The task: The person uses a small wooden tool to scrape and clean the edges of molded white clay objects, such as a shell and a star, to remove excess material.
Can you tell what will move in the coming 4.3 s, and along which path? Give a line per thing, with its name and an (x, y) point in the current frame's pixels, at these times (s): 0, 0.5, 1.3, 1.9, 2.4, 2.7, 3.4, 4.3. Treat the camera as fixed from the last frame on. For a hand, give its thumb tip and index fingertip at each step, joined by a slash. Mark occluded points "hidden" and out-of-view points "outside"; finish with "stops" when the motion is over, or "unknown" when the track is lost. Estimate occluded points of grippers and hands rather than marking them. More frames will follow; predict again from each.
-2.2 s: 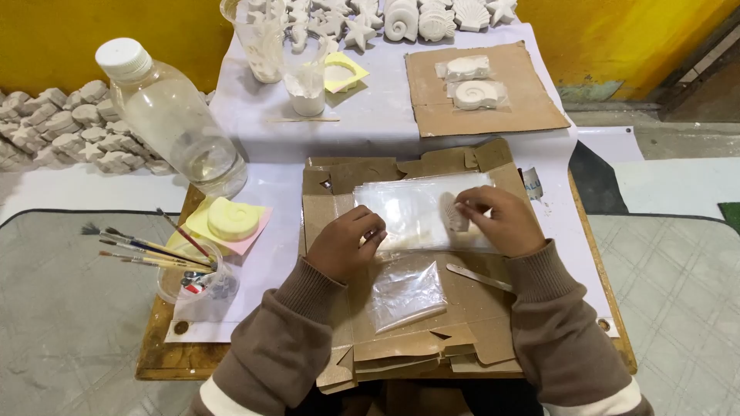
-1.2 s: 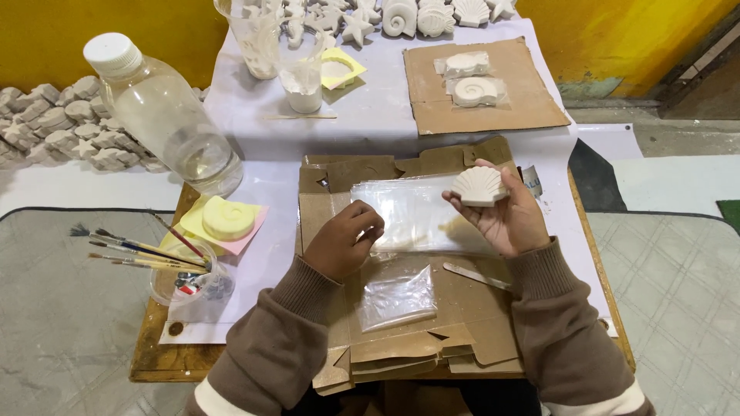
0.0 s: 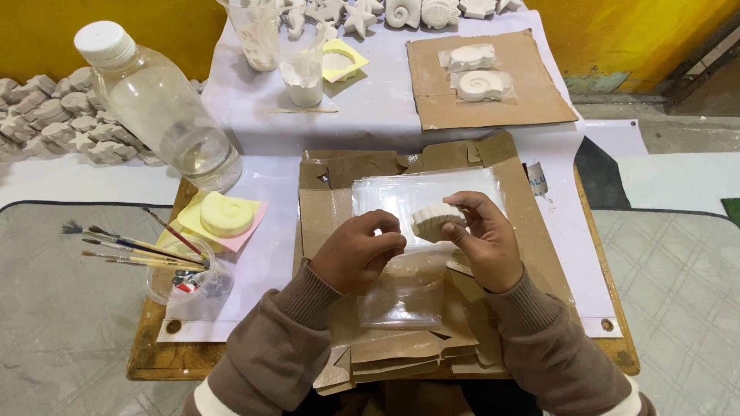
white clay scallop shell: (438, 222) (437, 224) (437, 227) (434, 231) (434, 234) (431, 233) (411, 229) (399, 225)
left hand: (398, 247)/(404, 248) (399, 248)/(403, 250) (404, 256)/(409, 257) (403, 254)/(407, 253) (399, 248)/(399, 249) (391, 242)/(399, 231) (407, 238)/(395, 199) (393, 227)/(380, 202)
right hand: (444, 228)/(450, 202) (445, 228)/(450, 203) (446, 227)/(449, 205) (441, 234)/(443, 212) (441, 236)/(442, 214) (436, 234)/(436, 212) (409, 251)/(410, 205) (432, 232)/(430, 210)

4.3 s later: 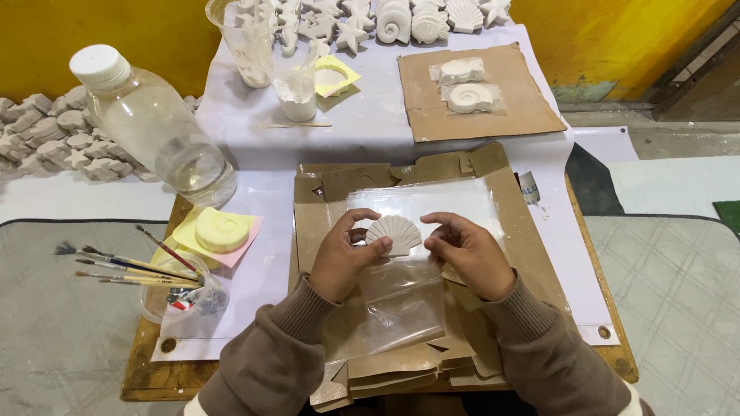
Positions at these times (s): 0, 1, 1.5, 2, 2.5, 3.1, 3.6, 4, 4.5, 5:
white clay scallop shell: (394, 236) (407, 240) (398, 254) (394, 250) (391, 245) (394, 250) (391, 246) (394, 251) (398, 255) (406, 249)
small clear plastic bag: (401, 298) (396, 298) (385, 298) (388, 299) (391, 300) (392, 302) (389, 299) (391, 301) (400, 302) (399, 298)
left hand: (388, 238)/(375, 213) (375, 230)/(376, 239) (371, 230)/(375, 238) (398, 247)/(393, 226) (387, 239)/(381, 224) (395, 246)/(388, 226) (391, 243)/(384, 223) (394, 245)/(388, 225) (395, 252)/(396, 237) (379, 229)/(383, 237)
right hand: (427, 242)/(424, 219) (417, 247)/(418, 216) (409, 260)/(408, 235) (418, 245)/(409, 234) (426, 234)/(415, 223) (418, 240)/(409, 247) (423, 237)/(419, 229) (421, 240)/(419, 228) (411, 249)/(400, 231) (416, 246)/(412, 222)

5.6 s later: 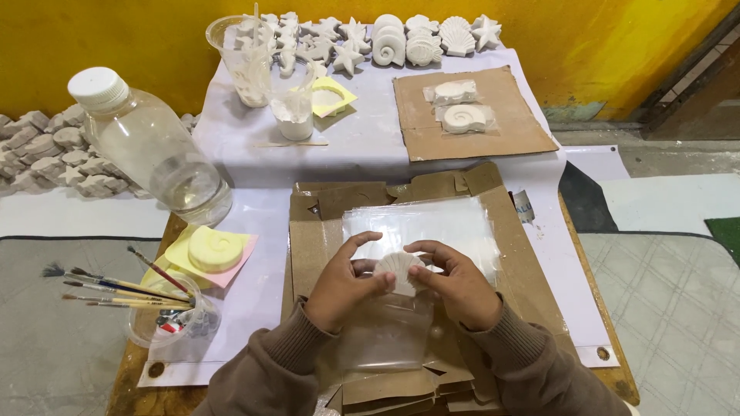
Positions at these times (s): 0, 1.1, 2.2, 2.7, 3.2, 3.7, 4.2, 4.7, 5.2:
white clay scallop shell: (400, 273) (398, 280) (401, 278) (406, 275) (406, 283) (406, 289) (415, 295) (417, 281) (414, 283)
small clear plastic bag: (388, 321) (395, 314) (385, 308) (397, 300) (401, 299) (400, 297) (408, 312) (413, 296) (415, 293)
left hand: (397, 278)/(380, 239) (395, 281)/(393, 255) (374, 244)/(368, 239) (400, 285)/(395, 274) (393, 284)/(383, 276) (398, 293)/(391, 278) (413, 299)/(399, 292) (410, 305)/(415, 289) (400, 289)/(414, 292)
right hand: (409, 270)/(408, 246) (427, 252)/(425, 258) (410, 279)/(405, 253) (435, 248)/(432, 251) (449, 257)/(453, 266) (449, 263)/(451, 231) (420, 262)/(412, 271) (414, 232)/(407, 234) (410, 222)/(404, 228)

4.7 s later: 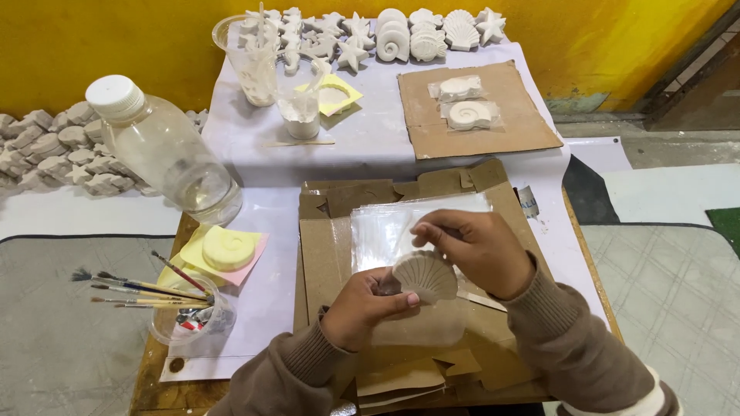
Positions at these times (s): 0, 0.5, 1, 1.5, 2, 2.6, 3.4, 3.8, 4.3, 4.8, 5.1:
white clay scallop shell: (424, 277) (422, 279) (399, 255) (408, 268) (403, 262) (399, 276) (403, 265) (399, 284) (407, 268) (406, 286) (404, 275)
small clear plastic bag: (421, 292) (423, 289) (403, 274) (408, 270) (404, 268) (396, 281) (405, 268) (398, 288) (407, 272) (406, 278) (404, 269)
left hand: (418, 300)/(422, 284) (408, 286)/(421, 288) (389, 264)/(389, 239) (407, 279)/(399, 242) (396, 259)/(395, 240) (360, 239)/(386, 241) (397, 267)/(402, 251) (379, 246)/(396, 258) (401, 265)/(397, 256) (400, 267)/(401, 258) (387, 257)/(390, 250)
right hand: (422, 231)/(415, 232) (418, 222)/(412, 227) (440, 204)/(427, 166) (447, 220)/(432, 225) (412, 262)/(409, 236) (406, 267)/(404, 251) (416, 261)/(404, 239) (402, 275)/(396, 262) (414, 253)/(411, 246) (422, 241)/(415, 254) (414, 255)/(406, 231)

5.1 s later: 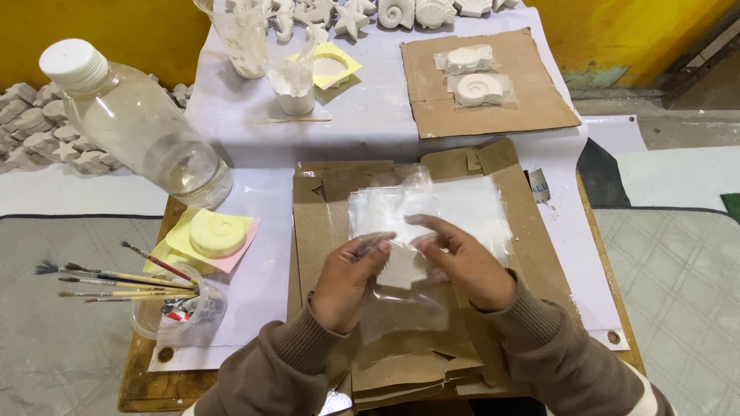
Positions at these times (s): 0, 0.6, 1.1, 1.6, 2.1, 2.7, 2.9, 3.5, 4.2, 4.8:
white clay scallop shell: (404, 265) (390, 271) (414, 271) (402, 250) (402, 246) (389, 252) (402, 258) (434, 275) (431, 247) (424, 243)
small clear plastic bag: (404, 259) (396, 263) (420, 248) (400, 234) (410, 231) (409, 238) (428, 226) (437, 257) (441, 219) (425, 218)
left hand: (386, 246)/(389, 238) (360, 224)/(376, 216) (410, 259)/(408, 241) (387, 237)/(385, 229) (376, 229)/(381, 222) (385, 245)/(375, 224) (403, 261)/(387, 226) (405, 258)/(406, 246) (416, 226)/(413, 223) (417, 225)/(414, 223)
right hand: (415, 244)/(406, 217) (404, 261)/(403, 238) (433, 218)/(422, 224) (409, 248)/(408, 223) (417, 243)/(417, 218) (422, 230)/(414, 227) (430, 222)/(420, 208) (460, 239)/(431, 230) (483, 185)/(456, 162) (439, 228)/(440, 218)

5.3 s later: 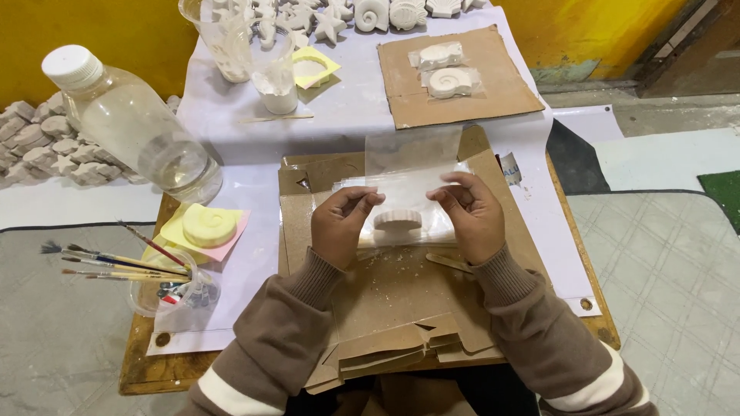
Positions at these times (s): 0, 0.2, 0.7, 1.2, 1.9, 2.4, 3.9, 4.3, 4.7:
small clear plastic bag: (408, 188) (405, 192) (402, 198) (404, 220) (405, 215) (403, 214) (403, 218) (404, 216) (402, 213)
left hand: (375, 194)/(375, 188) (374, 199)/(350, 170) (376, 207)/(375, 189) (388, 215)/(377, 188) (381, 207)/(382, 206) (365, 203)/(354, 182) (376, 206)/(379, 202) (379, 203)/(381, 209) (378, 200)/(381, 203)
right hand: (438, 193)/(443, 175) (440, 197)/(465, 166) (436, 207)/(433, 185) (438, 205)/(440, 205) (415, 221)/(421, 183) (435, 200)/(452, 166) (417, 208)/(416, 205) (424, 200)/(421, 198) (426, 204)/(435, 179)

